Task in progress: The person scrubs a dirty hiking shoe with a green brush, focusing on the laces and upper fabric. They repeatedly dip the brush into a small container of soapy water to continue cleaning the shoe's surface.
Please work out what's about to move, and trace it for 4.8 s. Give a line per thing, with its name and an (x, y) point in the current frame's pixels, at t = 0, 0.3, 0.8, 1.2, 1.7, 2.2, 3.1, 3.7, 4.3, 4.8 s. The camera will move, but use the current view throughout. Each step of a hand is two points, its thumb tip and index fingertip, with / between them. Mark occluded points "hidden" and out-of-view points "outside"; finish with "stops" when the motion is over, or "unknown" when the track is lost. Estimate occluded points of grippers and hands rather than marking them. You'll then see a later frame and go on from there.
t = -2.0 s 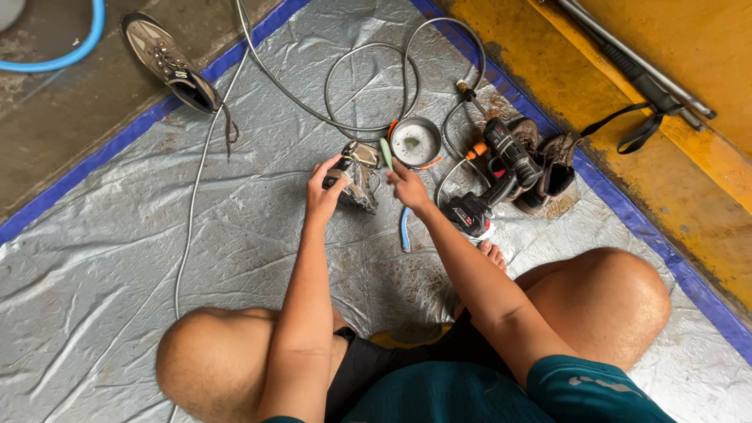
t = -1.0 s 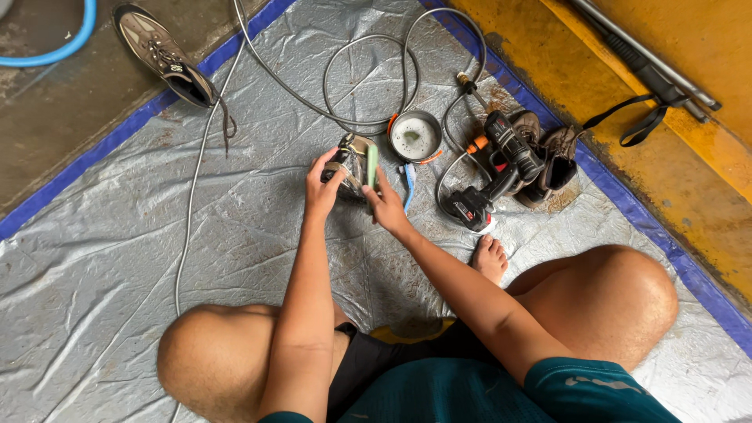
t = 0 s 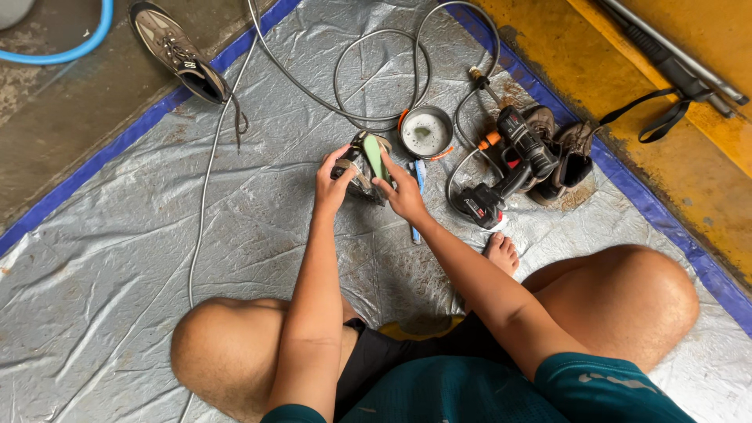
green scrub brush: (374, 155) (379, 172) (379, 169) (382, 178) (385, 155) (365, 159) (375, 142) (364, 160) (375, 155) (380, 157)
left hand: (355, 167)/(348, 143) (355, 167)/(348, 144) (355, 168)/(348, 144) (358, 168)/(352, 144) (357, 169)/(351, 144) (353, 168)/(347, 145) (371, 174)/(359, 147) (372, 177)/(360, 147) (366, 174)/(355, 145) (347, 161)/(349, 134)
right hand: (372, 179)/(382, 148) (377, 194)/(385, 164) (378, 191)/(385, 162) (383, 199)/(388, 170) (379, 177)/(392, 150) (379, 179)/(372, 154) (382, 155)/(385, 141) (371, 168)/(370, 156) (385, 162)/(379, 154) (387, 168)/(385, 157)

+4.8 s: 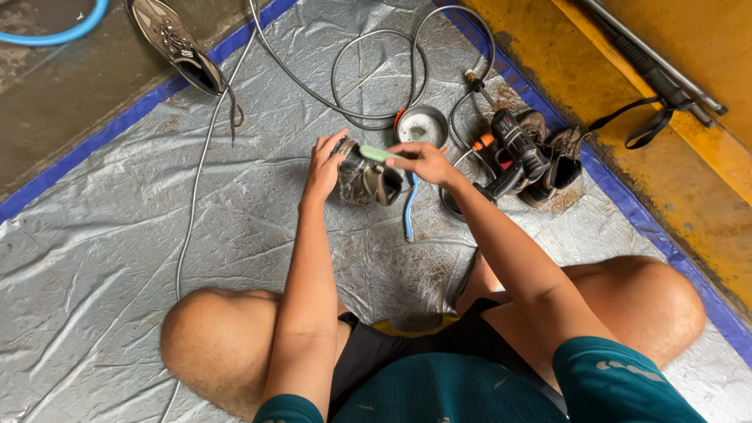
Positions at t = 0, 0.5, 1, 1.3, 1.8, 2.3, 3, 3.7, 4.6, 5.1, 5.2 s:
brown hiking shoe: (362, 176) (357, 192) (357, 192) (358, 192) (352, 189) stops
green scrub brush: (377, 154) (358, 170) (361, 156) (358, 166) (358, 179) (359, 147) (357, 150) (357, 157) (348, 173) (358, 155) (358, 151)
left hand: (344, 157)/(347, 131) (356, 156)/(356, 147) (351, 154)/(352, 146) (352, 150)/(353, 145) (343, 148)/(349, 142) (341, 154)/(352, 148) (339, 149)/(348, 145) (329, 151)/(339, 145) (332, 144)/(335, 145) stops
right hand: (383, 165)/(382, 154) (369, 178)/(363, 159) (370, 169)/(366, 148) (369, 177)/(363, 157) (369, 190)/(363, 168) (368, 160)/(366, 141) (368, 162)/(364, 145) (366, 174)/(364, 149) (362, 187)/(355, 166) (361, 172)/(361, 151) (361, 169)/(362, 150)

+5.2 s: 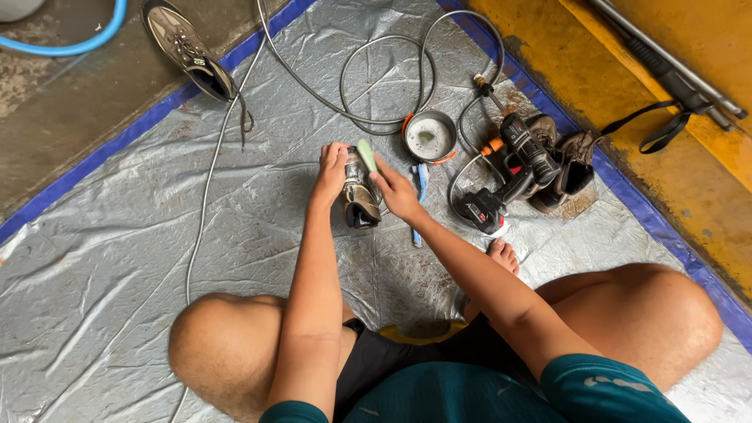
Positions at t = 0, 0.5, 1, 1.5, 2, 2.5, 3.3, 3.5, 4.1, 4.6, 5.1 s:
brown hiking shoe: (358, 188) (359, 189) (359, 188) (360, 189) (359, 190) (357, 188) (358, 189) (355, 189) (364, 182) (375, 174) (375, 171)
green scrub brush: (367, 156) (364, 150) (370, 160) (370, 174) (369, 170) (375, 176) (362, 185) (362, 184) (408, 141) (398, 141) (394, 134)
left hand: (344, 149)/(349, 149) (341, 152)/(346, 150) (339, 151)/(345, 151) (347, 150)/(348, 150) (347, 149)/(348, 149) (342, 148)/(344, 147) (339, 148)/(342, 147) (339, 149)/(342, 147) (336, 145)/(320, 128) (374, 154)/(366, 147) (378, 180)/(363, 150)
right hand: (370, 174)/(371, 155) (367, 167)/(369, 147) (374, 176)/(374, 156) (368, 193)/(375, 167) (370, 188)/(375, 170) (375, 194)/(379, 175) (372, 201)/(363, 182) (375, 199)/(365, 178) (407, 161)/(410, 141) (403, 158)/(404, 138) (398, 151)/(402, 131)

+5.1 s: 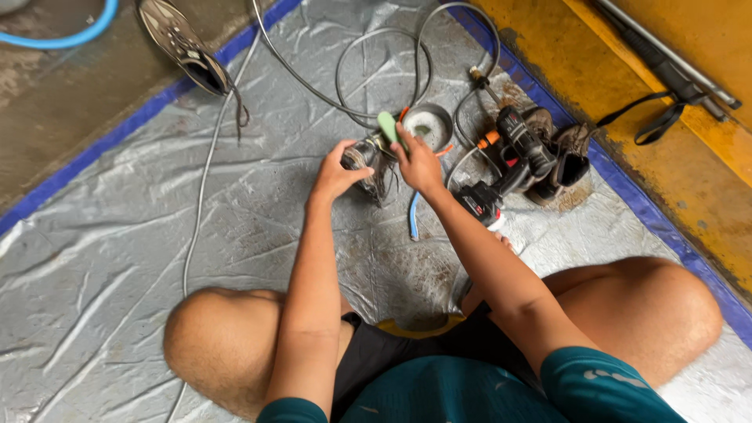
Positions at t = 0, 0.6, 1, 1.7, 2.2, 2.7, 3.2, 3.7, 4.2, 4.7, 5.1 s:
brown hiking shoe: (370, 166) (364, 171) (366, 166) (364, 165) (365, 169) (365, 161) (363, 156) (354, 160) (351, 167) stops
green scrub brush: (389, 128) (370, 147) (384, 138) (363, 164) (365, 149) (424, 138) (427, 136) (356, 148) (349, 144) (340, 144) (363, 144)
left hand: (373, 174)/(358, 144) (370, 170)/(354, 144) (370, 174)/(352, 143) (363, 178)/(348, 145) (363, 177)/(349, 145) (359, 184)/(339, 148) (359, 169)/(340, 140) (352, 173)/(334, 132) (356, 181)/(333, 137) (357, 183)/(338, 145) (335, 154)/(326, 143)
right hand: (393, 145)/(397, 125) (384, 158)/(381, 137) (386, 158)/(394, 135) (370, 185)/(371, 158) (371, 169)/(373, 140) (424, 152)/(434, 148) (428, 149)/(430, 141) (361, 164)/(362, 141) (353, 164)/(354, 137) (343, 163)/(343, 135) (365, 164)/(369, 139)

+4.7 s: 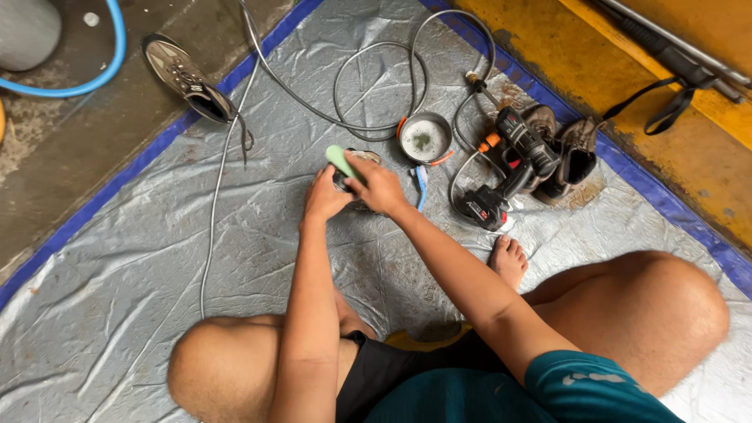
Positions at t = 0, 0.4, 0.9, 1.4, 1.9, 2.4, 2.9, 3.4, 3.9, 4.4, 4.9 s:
brown hiking shoe: (356, 183) (352, 182) (353, 179) (354, 177) (348, 179) (351, 175) (356, 173) (361, 176) (369, 178) (374, 178) (375, 176)
green scrub brush: (341, 161) (364, 159) (353, 168) (349, 181) (351, 177) (340, 186) (346, 188) (350, 180) (360, 176) (361, 181) (382, 140)
left hand: (361, 198)/(340, 162) (336, 172)/(328, 161) (336, 164)/(334, 158) (334, 166)/(332, 159) (325, 167)/(329, 161) (332, 175)/(332, 157) (337, 166)/(336, 152) (339, 171)/(343, 152) (377, 194)/(362, 150) (383, 196)/(369, 151) (375, 177)/(364, 142)
right hand: (345, 180)/(344, 152) (368, 178)/(370, 154) (356, 190)/(359, 162) (354, 205)/(353, 174) (355, 200)/(355, 173) (356, 209)/(343, 188) (367, 206)/(348, 189) (368, 194)/(349, 176) (385, 185)/(357, 172) (390, 186)/(358, 179) (394, 162)/(384, 137)

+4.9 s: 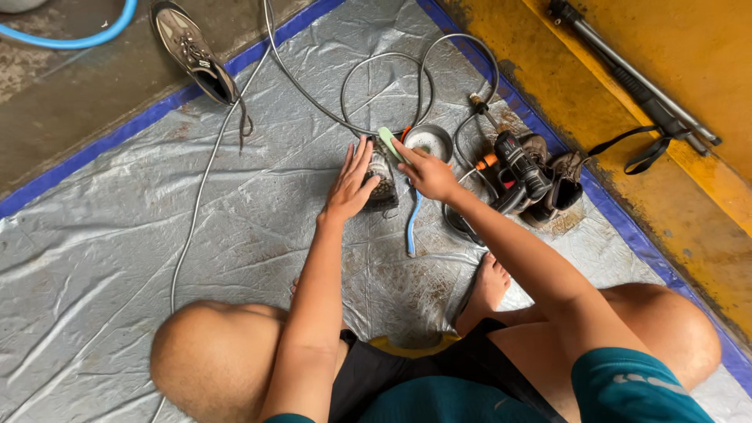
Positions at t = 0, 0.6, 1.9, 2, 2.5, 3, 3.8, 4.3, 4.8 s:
brown hiking shoe: (380, 176) (378, 181) (373, 187) (374, 185) (372, 183) (367, 182) (364, 181) (357, 188) (356, 185)
green scrub brush: (390, 143) (405, 134) (374, 165) (372, 170) (383, 167) (384, 173) (386, 186) (378, 174) (396, 182)
left hand: (379, 177)/(374, 142) (380, 188)/(373, 149) (385, 198)/(365, 147) (386, 197)/(365, 147) (381, 196)/(359, 147) (380, 200)/(355, 148) (363, 164)/(346, 141) (365, 174)/(345, 161) (340, 171)/(335, 147)
right hand: (398, 166)/(392, 140) (411, 156)/(409, 128) (392, 194)/(370, 170) (392, 193)/(367, 171) (399, 191)/(379, 169) (392, 202)/(387, 164) (373, 202)/(389, 179) (363, 187)/(381, 163) (386, 195)/(394, 189)

